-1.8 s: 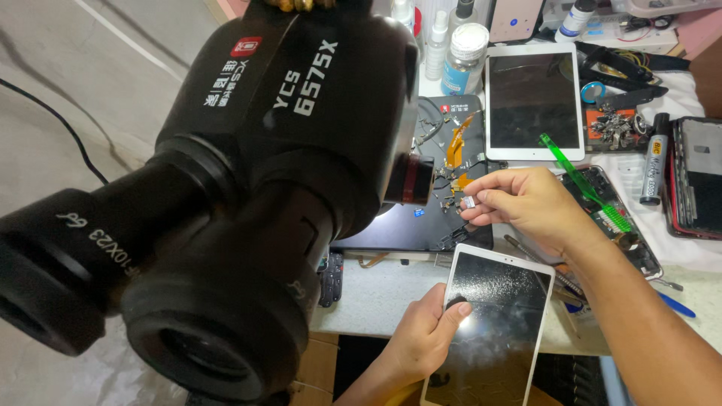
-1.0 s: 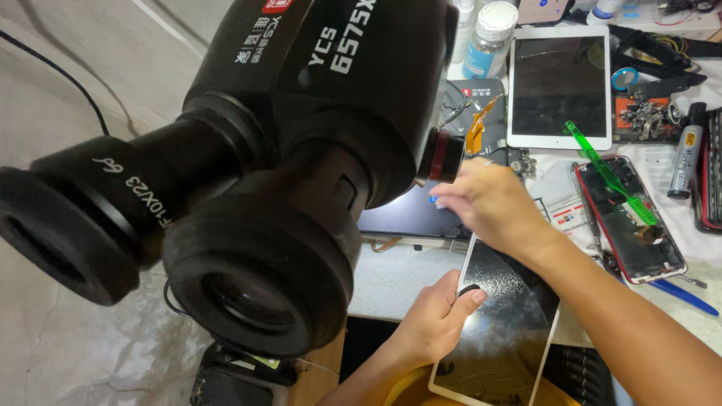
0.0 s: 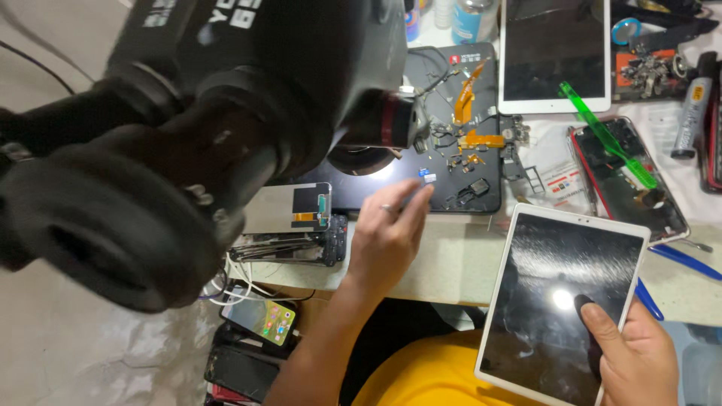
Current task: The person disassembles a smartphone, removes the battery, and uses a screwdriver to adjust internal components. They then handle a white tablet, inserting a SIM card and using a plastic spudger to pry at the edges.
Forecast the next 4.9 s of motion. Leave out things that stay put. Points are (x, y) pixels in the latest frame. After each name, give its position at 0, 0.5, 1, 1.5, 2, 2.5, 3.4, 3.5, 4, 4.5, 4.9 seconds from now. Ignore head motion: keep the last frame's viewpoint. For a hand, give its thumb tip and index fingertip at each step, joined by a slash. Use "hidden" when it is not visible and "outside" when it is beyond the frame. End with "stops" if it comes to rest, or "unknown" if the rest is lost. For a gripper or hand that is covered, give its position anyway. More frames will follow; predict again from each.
white tablet with smudged screen: (562, 308) (545, 310) (535, 308) (529, 314) (527, 312) (525, 312) (522, 311) (522, 311) (518, 312) (531, 321) (536, 328)
small SIM tray: (481, 231) (481, 231) (481, 231) (454, 231) (444, 227) (438, 189) (505, 160) (512, 157) (545, 143) stops
left hand: (429, 209)/(429, 188) (410, 185)/(401, 167) (461, 249)/(466, 239) (441, 232)/(455, 237) (435, 227)/(450, 228) (437, 198)/(437, 188) (546, 151)/(547, 147) (542, 146)/(549, 138) (477, 251)/(486, 241) (508, 273)/(520, 259) (512, 265)/(524, 242)
right hand: (586, 308)/(587, 279) (572, 307)/(567, 279) (562, 302)/(552, 285) (555, 306)/(544, 285) (553, 304)/(544, 284) (552, 302)/(542, 282) (546, 301)/(537, 281) (546, 301)/(537, 282) (546, 303)/(527, 286) (550, 305)/(521, 282) (550, 309)/(517, 291)

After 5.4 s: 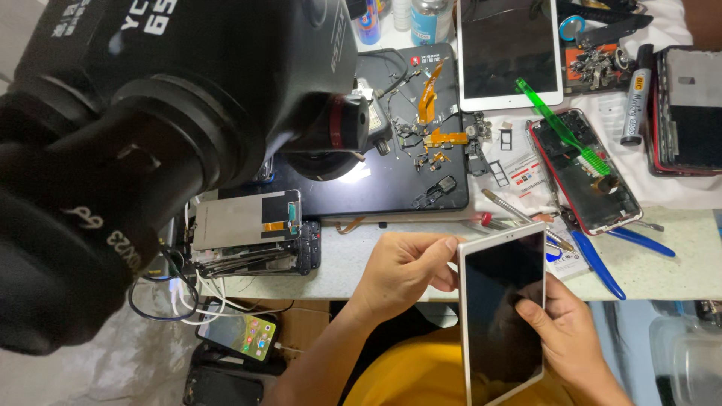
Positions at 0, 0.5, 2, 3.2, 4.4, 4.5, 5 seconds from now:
white tablet with smudged screen: (503, 316) (504, 309) (432, 304) (436, 301) (453, 294) (452, 292) (471, 291)
silver metal pry tool: hidden hidden hidden hidden hidden (644, 278) (558, 261)
left hand: (451, 241)/(469, 249) (444, 246)/(457, 255) (410, 291)/(410, 291) (412, 287)/(414, 288) (430, 275)/(436, 269) (431, 271)/(437, 263) (454, 271)/(459, 260)
right hand: (523, 302)/(517, 286) (523, 306)/(523, 280) (513, 241)/(515, 231) (652, 221)/(657, 204) (647, 266)/(654, 255) (615, 276)/(623, 266) (497, 262)/(501, 250)

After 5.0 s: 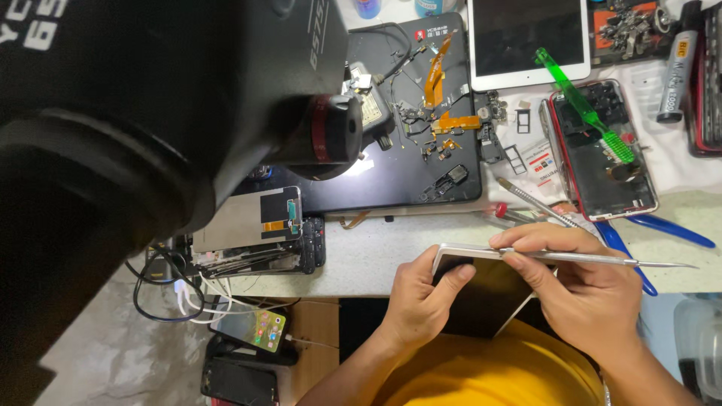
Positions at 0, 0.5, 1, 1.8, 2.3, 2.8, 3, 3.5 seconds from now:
white tablet with smudged screen: (487, 289) (485, 289) (478, 293) (488, 294) (484, 297) (487, 295) (484, 296) (471, 297)
silver metal pry tool: (587, 258) (581, 268) (547, 328) (555, 239) (570, 285) (572, 265) (569, 285) (530, 337)
left hand: (468, 267)/(473, 254) (467, 267)/(473, 252) (470, 267)/(473, 254) (471, 271)/(471, 263) (476, 274)/(469, 268) stops
right hand: (516, 258)/(521, 245) (507, 261)/(514, 248) (492, 264)/(499, 257) (505, 253)/(506, 243) (498, 264)/(506, 252) (502, 258)/(505, 248) (493, 264)/(498, 253) (490, 267)/(480, 260)

